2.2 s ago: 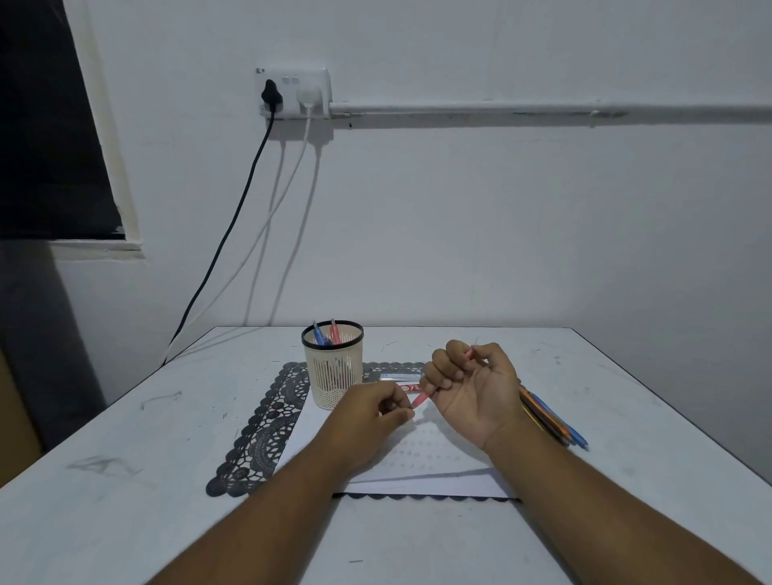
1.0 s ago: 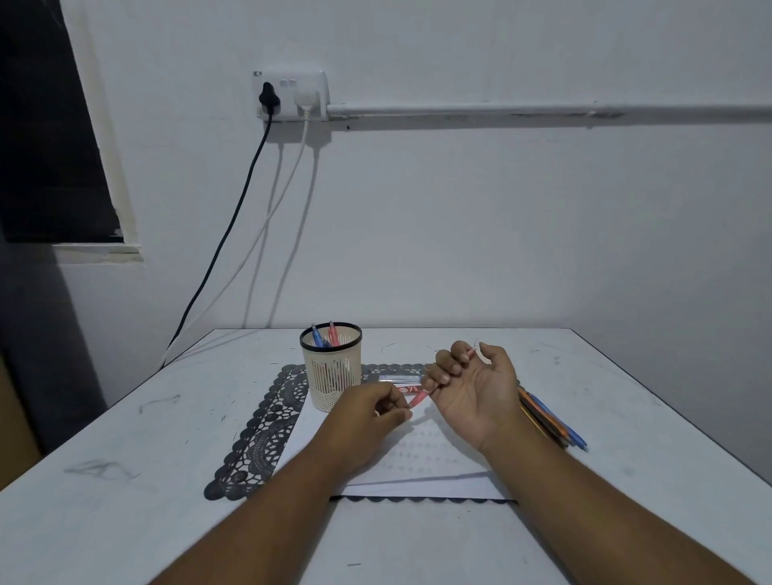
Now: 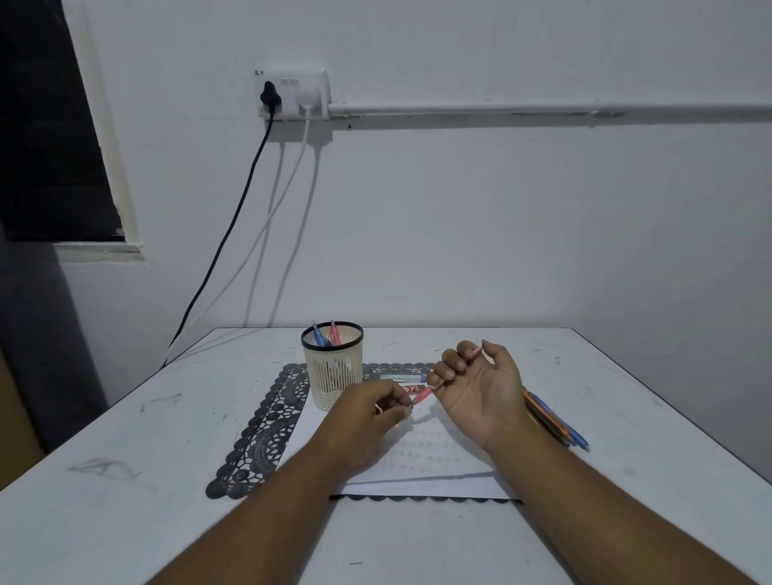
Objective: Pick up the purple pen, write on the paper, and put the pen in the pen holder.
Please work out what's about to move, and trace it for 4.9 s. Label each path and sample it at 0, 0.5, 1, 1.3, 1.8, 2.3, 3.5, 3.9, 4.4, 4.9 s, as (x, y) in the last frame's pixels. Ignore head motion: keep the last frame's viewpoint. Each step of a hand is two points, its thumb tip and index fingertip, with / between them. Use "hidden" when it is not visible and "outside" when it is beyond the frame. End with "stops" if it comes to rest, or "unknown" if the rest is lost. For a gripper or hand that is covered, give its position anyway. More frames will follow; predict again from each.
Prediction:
pink mechanical pencil: (448, 376) (441, 369) (375, 386) (350, 385) (342, 385) (340, 387) (346, 387) (346, 387) (345, 388) (352, 385)
left hand: (405, 411)/(410, 412) (362, 385)/(358, 400) (314, 446)/(310, 408) stops
right hand: (475, 343)/(469, 361) (429, 366)/(419, 373) (348, 415)/(344, 407) (326, 414)/(321, 406) (323, 408)/(324, 405) (322, 409)/(322, 404) (325, 409)/(325, 408) (325, 408)/(326, 406) (323, 408)/(325, 407) (331, 406)/(331, 404)

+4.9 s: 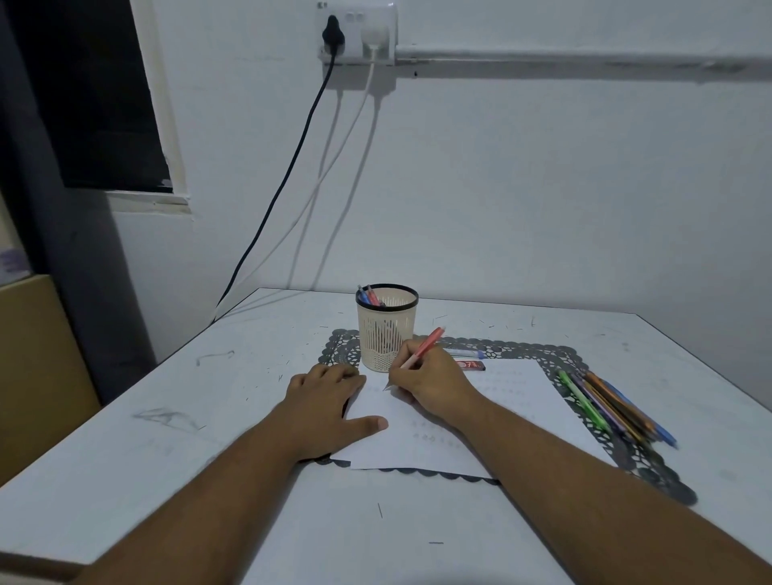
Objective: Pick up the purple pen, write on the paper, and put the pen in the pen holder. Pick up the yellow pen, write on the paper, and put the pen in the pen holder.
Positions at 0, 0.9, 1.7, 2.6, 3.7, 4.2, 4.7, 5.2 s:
pink mechanical pencil: (415, 357) (412, 360) (470, 342) (482, 301) hidden (415, 298) stops
green mechanical pencil: (583, 400) (583, 400) (583, 400) (583, 400) (583, 400) (583, 400) (583, 400) (597, 415)
left hand: (383, 419)/(367, 377) (382, 420)/(366, 375) (412, 327)/(332, 279) (395, 357)/(373, 321) (401, 353)/(381, 319) (399, 328)/(368, 284) (458, 402)/(432, 406) (476, 424)/(441, 403)
right hand: (392, 376)/(392, 375) (391, 378)/(393, 378) (444, 347)/(438, 343) (491, 300)/(496, 296) (408, 281)/(397, 285) (459, 342)/(455, 341) (479, 386)/(482, 394) (598, 388)/(594, 388)

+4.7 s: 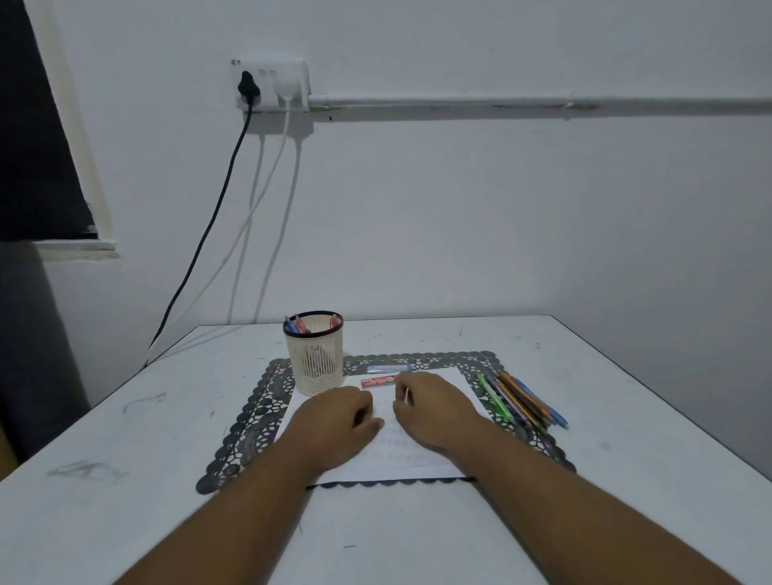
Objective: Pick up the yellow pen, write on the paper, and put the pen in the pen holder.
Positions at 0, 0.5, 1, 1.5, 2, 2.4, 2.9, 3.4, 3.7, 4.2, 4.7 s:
green mechanical pencil: (495, 398) (506, 410) (475, 344) (377, 400) (367, 392) (366, 392) (366, 392) (365, 392) (361, 390) (366, 395) (366, 394)
left hand: (381, 414)/(357, 421) (395, 432)/(364, 417) (398, 438)/(374, 414) (384, 407)/(383, 390) (367, 394)/(363, 392) (369, 394)/(369, 394) stops
right hand: (400, 397)/(404, 404) (504, 385)/(501, 385) (476, 347)/(484, 358) (379, 392)/(382, 404) (390, 381)/(393, 397) (388, 385)/(387, 394) (393, 389)/(390, 390) (394, 388)/(390, 389) (411, 382)/(398, 384) (396, 393)/(394, 396) (397, 394)/(398, 401)

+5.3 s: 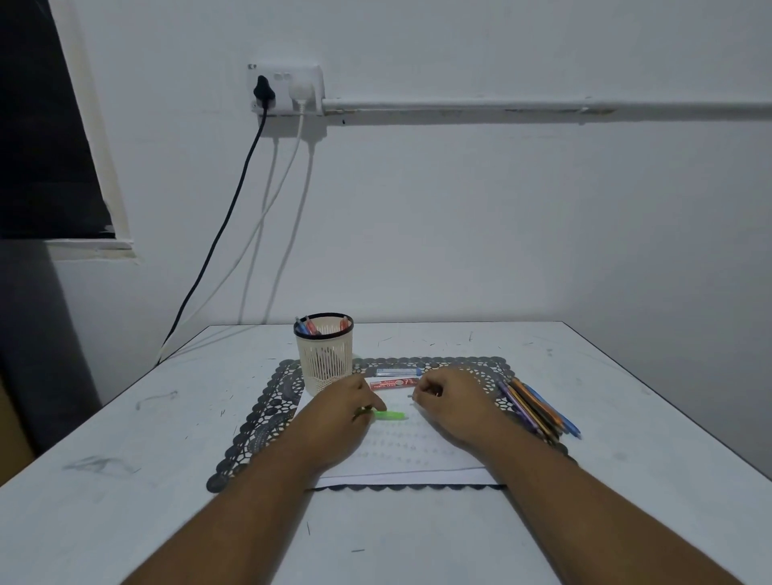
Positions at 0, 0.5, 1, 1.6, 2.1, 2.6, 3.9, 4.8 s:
red pencil lead case: (393, 384) (393, 384) (393, 384) (393, 382) (393, 366) (373, 378) (371, 363) (372, 377)
left hand: (369, 408)/(385, 405) (373, 416)/(380, 416) (374, 414)/(381, 414) (382, 414)/(387, 411) (379, 396)/(383, 385) (372, 388)/(376, 371) (362, 370)/(362, 352) (364, 393)/(364, 383)
right hand: (418, 394)/(416, 404) (403, 403)/(397, 410) (410, 403)/(404, 398) (417, 375)/(408, 376) (414, 366)/(410, 370) (386, 370)/(383, 361) (385, 376)/(380, 384) (398, 374)/(402, 379)

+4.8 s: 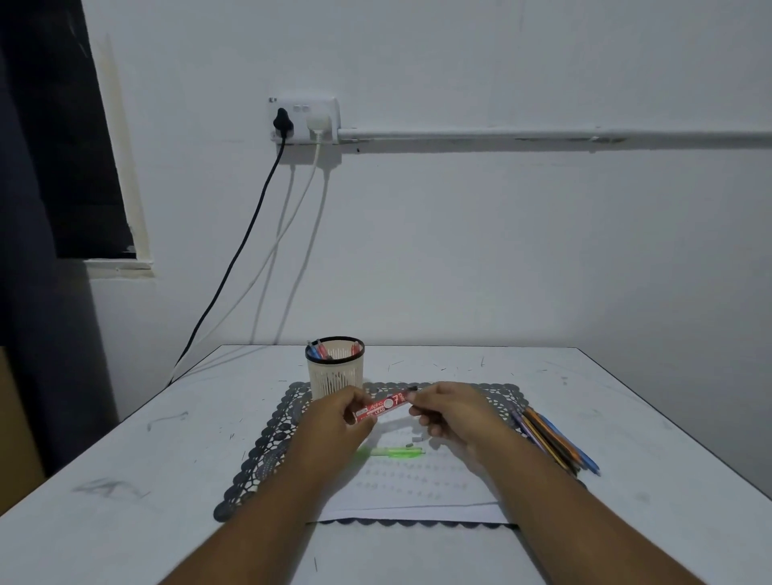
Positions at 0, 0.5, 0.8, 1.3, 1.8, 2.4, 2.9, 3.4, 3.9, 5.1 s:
red pencil lead case: (382, 405) (389, 404) (390, 402) (390, 403) (388, 404) (388, 401) (388, 402) (389, 402) (385, 402) (421, 383)
left hand: (374, 420)/(375, 410) (380, 425)/(379, 418) (381, 426)/(380, 415) (381, 424)/(379, 416) (379, 423)/(384, 414) (379, 421)/(383, 411) (379, 421)/(384, 413) (379, 420)/(383, 410) (383, 423)/(383, 409) (390, 392)/(417, 370)
right hand: (409, 402)/(413, 407) (413, 387)/(411, 389) (419, 382)/(413, 382) (419, 387)/(414, 386) (418, 379)/(416, 381) (419, 377)/(417, 376) (416, 378)/(413, 379) (421, 373)/(420, 376) (451, 372)/(445, 372) (465, 380)/(462, 380)

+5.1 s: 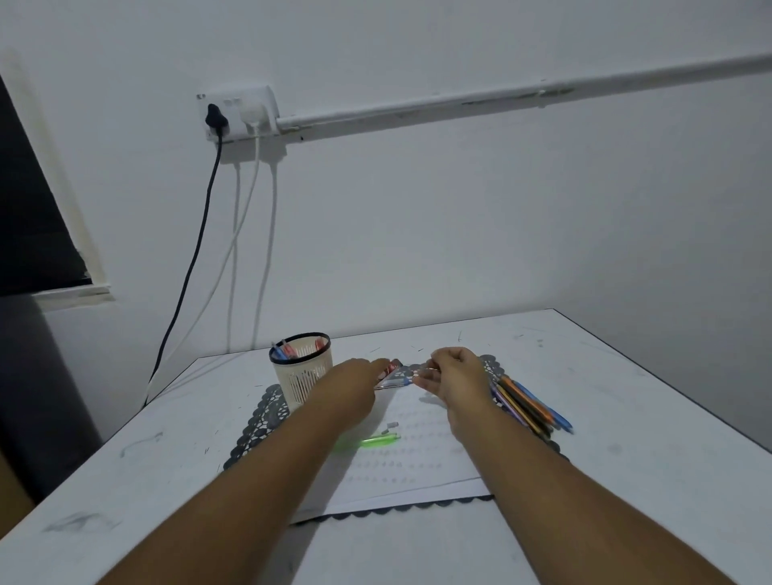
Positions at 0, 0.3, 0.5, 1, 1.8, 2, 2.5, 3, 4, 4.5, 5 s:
green mechanical pencil: (365, 443) (365, 443) (365, 443) (373, 445) (362, 404) (359, 401) (360, 402) (360, 401) (361, 400) (359, 396) (355, 393)
red pencil lead case: (387, 369) (396, 378) (394, 380) (366, 388) stops
left hand: (362, 382)/(388, 355) (382, 376)/(379, 380) (374, 377)/(386, 373) (364, 443)/(366, 439) (351, 408)/(358, 402) (349, 404)/(355, 397) (349, 406)/(355, 400) (349, 405)/(356, 401) (350, 405)/(356, 400) (349, 401)/(354, 395) (344, 399)/(348, 390)
right hand: (434, 359)/(431, 359) (430, 364)/(430, 355) (426, 364)/(427, 354) (411, 372)/(413, 362) (390, 368)/(395, 360) (397, 361)/(401, 354) (387, 367)/(393, 360) (386, 366)/(392, 360) (392, 360)/(398, 354) (379, 374)/(378, 376) (386, 419)/(381, 416)

